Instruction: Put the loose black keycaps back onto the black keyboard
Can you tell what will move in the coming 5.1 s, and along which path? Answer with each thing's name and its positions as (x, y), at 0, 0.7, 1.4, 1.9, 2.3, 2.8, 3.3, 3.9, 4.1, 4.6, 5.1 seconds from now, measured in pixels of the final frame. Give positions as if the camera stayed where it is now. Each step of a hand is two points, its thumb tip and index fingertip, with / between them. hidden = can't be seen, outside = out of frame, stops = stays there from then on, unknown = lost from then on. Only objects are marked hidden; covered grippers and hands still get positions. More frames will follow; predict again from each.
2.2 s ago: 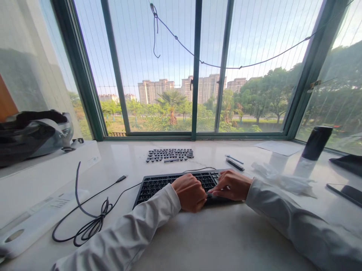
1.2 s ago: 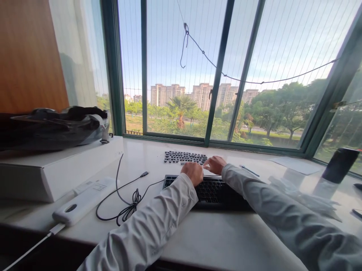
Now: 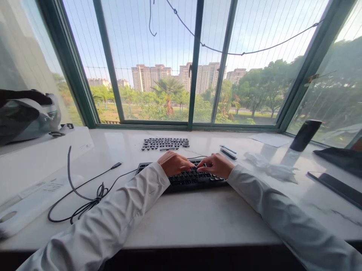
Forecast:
small black keycap: (195, 166) (194, 178) (193, 180) (194, 180) (194, 180) (194, 182) (195, 181) hidden hidden hidden hidden
left hand: (192, 170)/(196, 168) (192, 179)/(194, 177) (192, 182)/(194, 180) (190, 182)/(195, 184) (191, 183)/(194, 185) (192, 184)/(190, 187) (188, 175)/(190, 176) (178, 153)/(176, 153) (180, 153)/(176, 151) (180, 150)/(179, 146) (187, 147)/(187, 147)
right hand: (198, 171)/(199, 168) (196, 180)/(195, 178) (197, 181)/(195, 178) (197, 181)/(194, 178) (197, 183)/(196, 178) (199, 183)/(200, 185) (200, 182)/(197, 184) (200, 171)/(197, 172) (200, 169)/(198, 170) stops

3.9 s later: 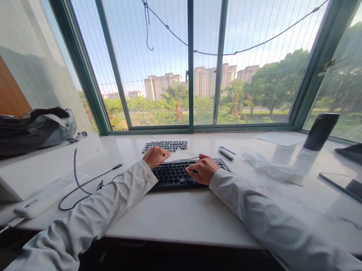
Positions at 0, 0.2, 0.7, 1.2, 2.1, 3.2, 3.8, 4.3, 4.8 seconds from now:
small black keycap: hidden hidden hidden (183, 147) (174, 167) (176, 179) stops
left hand: (171, 155)/(170, 154) (174, 154)/(171, 153) (177, 152)/(177, 148) (182, 148)/(182, 148) (172, 170)/(175, 167) (175, 179)/(176, 178) (173, 180)/(175, 180) (171, 180)/(176, 179) (170, 183)/(176, 182)
right hand: (188, 170)/(188, 172) (189, 168)/(190, 170) (189, 168)/(188, 169) (190, 168)/(188, 169) (188, 169)/(187, 169) (178, 178)/(178, 177) stops

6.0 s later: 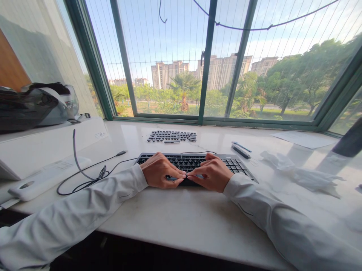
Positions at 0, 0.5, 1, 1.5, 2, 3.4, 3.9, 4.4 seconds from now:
black spacebar keycap: (170, 142) (170, 142) (170, 142) (170, 142) (170, 142) (175, 141) (173, 152) (172, 173)
right hand: (190, 178)/(188, 176) (189, 178)/(188, 177) (191, 179)/(190, 180) (190, 178)/(189, 179) (191, 178)/(189, 179) (194, 172)/(193, 174) (193, 171)/(190, 172) (183, 175)/(180, 169)

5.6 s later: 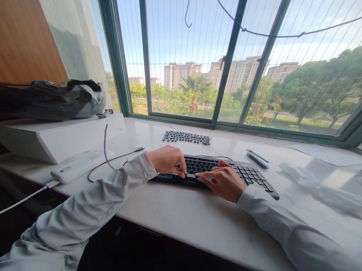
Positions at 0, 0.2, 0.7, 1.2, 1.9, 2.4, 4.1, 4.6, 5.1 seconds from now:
left hand: (185, 176)/(187, 175) (185, 176)/(187, 175) (185, 178)/(186, 175) (185, 179)/(186, 175) (177, 175)/(175, 171) (177, 177)/(175, 172) (166, 149)/(156, 157) (168, 146)/(158, 154) (169, 143)/(164, 144)
right hand: (201, 179)/(197, 176) (201, 178)/(196, 177) (201, 181)/(197, 181) (202, 184)/(197, 180) (202, 182)/(196, 177) (200, 183)/(196, 180) (248, 161)/(254, 167) unknown

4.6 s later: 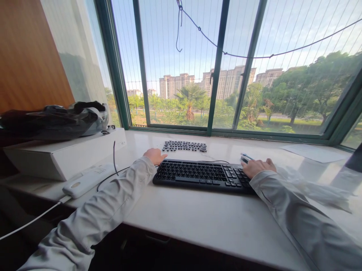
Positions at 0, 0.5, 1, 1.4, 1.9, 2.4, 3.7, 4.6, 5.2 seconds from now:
small black keycap: hidden hidden hidden (179, 147) (184, 165) (185, 167) (178, 178) (175, 179) (175, 181)
left hand: (168, 155)/(159, 163) (168, 152)/(164, 154) (176, 151)/(176, 152) (179, 147)/(179, 149) (184, 166)/(184, 166) (183, 169)/(186, 166) (173, 176)/(175, 174) (173, 179)/(175, 177) (173, 180)/(175, 179)

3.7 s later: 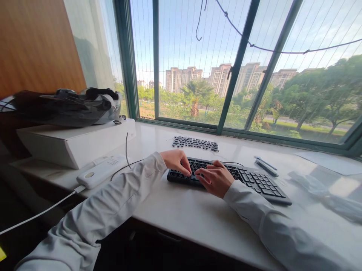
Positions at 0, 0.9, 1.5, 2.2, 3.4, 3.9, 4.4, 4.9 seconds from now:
small black keycap: hidden hidden hidden hidden (192, 145) (201, 159) (200, 162) (201, 163)
left hand: (190, 175)/(191, 172) (189, 178)/(190, 176) (188, 179)/(190, 178) (175, 150)/(173, 149) (191, 146)/(191, 147) (193, 162)/(200, 164) (196, 165)/(201, 161) (198, 167)/(201, 163)
right hand: (198, 176)/(197, 175) (196, 182)/(190, 179) (194, 184)/(191, 183) (194, 180)/(188, 179) (204, 168)/(201, 167) (205, 163)/(203, 155) (204, 166)/(200, 161) (202, 163)/(200, 164)

